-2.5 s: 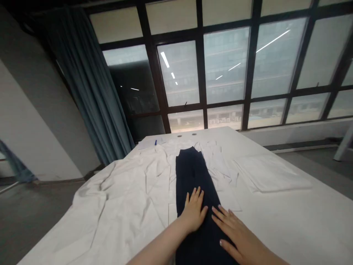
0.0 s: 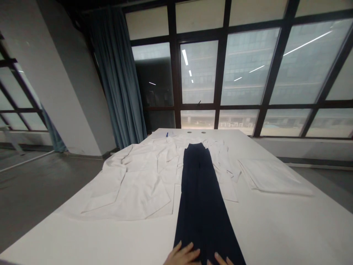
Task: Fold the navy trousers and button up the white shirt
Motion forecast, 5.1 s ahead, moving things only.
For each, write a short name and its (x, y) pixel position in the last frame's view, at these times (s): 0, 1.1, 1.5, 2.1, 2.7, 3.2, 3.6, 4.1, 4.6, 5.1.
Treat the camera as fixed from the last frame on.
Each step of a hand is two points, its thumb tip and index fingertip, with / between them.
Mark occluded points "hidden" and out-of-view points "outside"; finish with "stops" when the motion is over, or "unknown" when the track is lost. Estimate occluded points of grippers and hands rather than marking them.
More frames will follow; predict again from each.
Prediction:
navy trousers: (203, 202) (199, 180) (198, 178) (199, 175) (202, 200) (202, 203) (202, 200) (202, 200) (202, 197) (202, 193)
left hand: outside/(204, 262) (190, 153)/(188, 153) (189, 150)/(190, 149) (190, 144)/(189, 140) (180, 185)/(187, 182) (186, 187)/(194, 183) (190, 205)/(200, 195) (183, 180)/(182, 180) (191, 169)/(190, 171) (189, 169)/(189, 163)

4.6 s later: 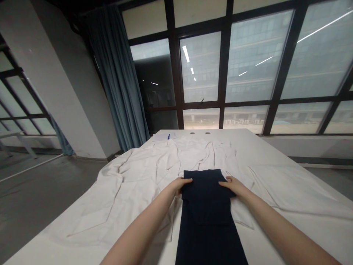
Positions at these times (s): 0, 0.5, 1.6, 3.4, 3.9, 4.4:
navy trousers: (208, 215) (207, 209) outside outside outside (239, 250)
left hand: (194, 181)/(193, 183) (192, 180)/(192, 172) outside outside outside (204, 233)/(201, 216)
right hand: (219, 182)/(222, 181) (217, 179)/(217, 175) outside unknown

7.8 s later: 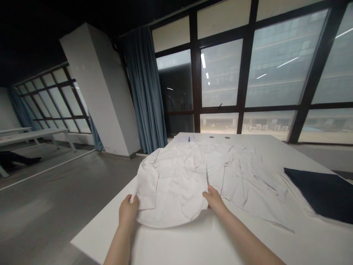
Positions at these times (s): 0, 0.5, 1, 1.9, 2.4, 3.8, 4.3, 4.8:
white button-up shirt: (174, 185) (220, 223) (220, 217) (231, 198) (226, 196) (242, 219) (241, 221) (243, 223)
left hand: (137, 196)/(133, 195) (169, 247)/(170, 240) (170, 188)/(169, 190) (198, 165)/(198, 161) (228, 181)/(226, 174) (235, 187)/(236, 187) (237, 187)/(237, 188) (240, 189)/(240, 189)
right hand: (204, 193)/(201, 187) (309, 249)/(289, 226) unknown

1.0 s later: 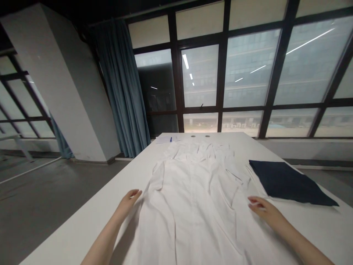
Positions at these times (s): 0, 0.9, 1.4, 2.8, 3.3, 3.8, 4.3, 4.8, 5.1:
white button-up shirt: (192, 213) (204, 194) (202, 192) (211, 211) (210, 214) (212, 215) stops
left hand: (142, 192)/(142, 195) (174, 166)/(175, 162) (203, 178)/(203, 172) (207, 183)/(208, 183) (208, 182)/(208, 184) (211, 184)/(211, 184) stops

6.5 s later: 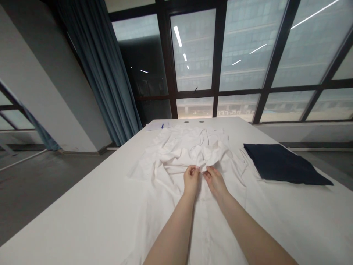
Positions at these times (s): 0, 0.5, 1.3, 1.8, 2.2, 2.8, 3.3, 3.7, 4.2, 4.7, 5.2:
white button-up shirt: (202, 206) (199, 207) (200, 200) (198, 196) (200, 197) (202, 198) (201, 197) (198, 204) (201, 209) stops
left hand: (198, 168)/(198, 169) (185, 162)/(185, 163) (197, 163)/(198, 152) (195, 162)/(192, 150) (202, 163)/(202, 159) (202, 163)/(204, 164) (190, 158)/(190, 159) (190, 159)/(190, 159) (202, 179)/(202, 176) (200, 177)/(203, 178) (200, 177)/(203, 178)
right hand: (207, 168)/(208, 167) (207, 168)/(213, 161) (203, 163)/(209, 156) (201, 158)/(201, 159) (205, 159)/(204, 160) (206, 162)/(205, 162) (217, 159)/(217, 161) (201, 173)/(203, 176) (205, 176)/(206, 178) stops

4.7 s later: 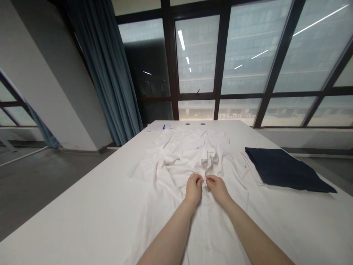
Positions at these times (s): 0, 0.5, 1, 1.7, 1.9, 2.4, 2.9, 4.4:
white button-up shirt: (202, 211) (204, 212) (203, 211) (204, 211) (203, 211) (203, 211) (202, 211) (207, 219)
left hand: (201, 180)/(204, 181) (202, 180)/(204, 181) (203, 181)/(205, 182) (203, 180)/(205, 179) (205, 180)/(207, 177) (207, 181)/(209, 181) (192, 172)/(193, 172) (206, 208)/(213, 210)
right hand: (206, 180)/(204, 180) (205, 180)/(205, 181) (205, 178)/(206, 184) (207, 180)/(207, 184) (207, 180)/(207, 184) (207, 179)/(208, 182) (209, 177)/(213, 185) (211, 205)/(213, 212)

